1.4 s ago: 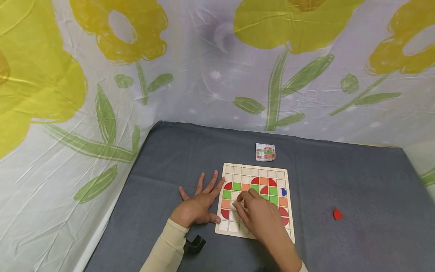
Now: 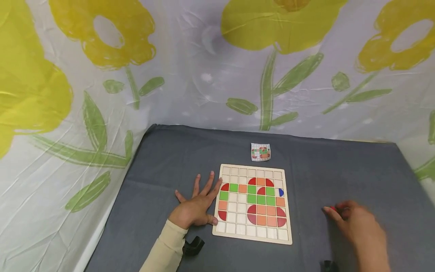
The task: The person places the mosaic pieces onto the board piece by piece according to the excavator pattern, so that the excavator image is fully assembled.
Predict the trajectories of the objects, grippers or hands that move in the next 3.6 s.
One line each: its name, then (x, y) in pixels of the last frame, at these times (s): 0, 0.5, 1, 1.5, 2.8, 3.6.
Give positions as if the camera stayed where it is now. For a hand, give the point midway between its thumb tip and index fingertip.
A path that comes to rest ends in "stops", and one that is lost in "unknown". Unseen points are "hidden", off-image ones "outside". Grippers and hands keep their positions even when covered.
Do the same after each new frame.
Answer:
red quarter-circle mosaic piece: hidden (330, 206) (298, 192) (245, 206) (232, 215) (232, 216)
right hand: (324, 206) (324, 205) (291, 192) (238, 206) (227, 215) (227, 212)

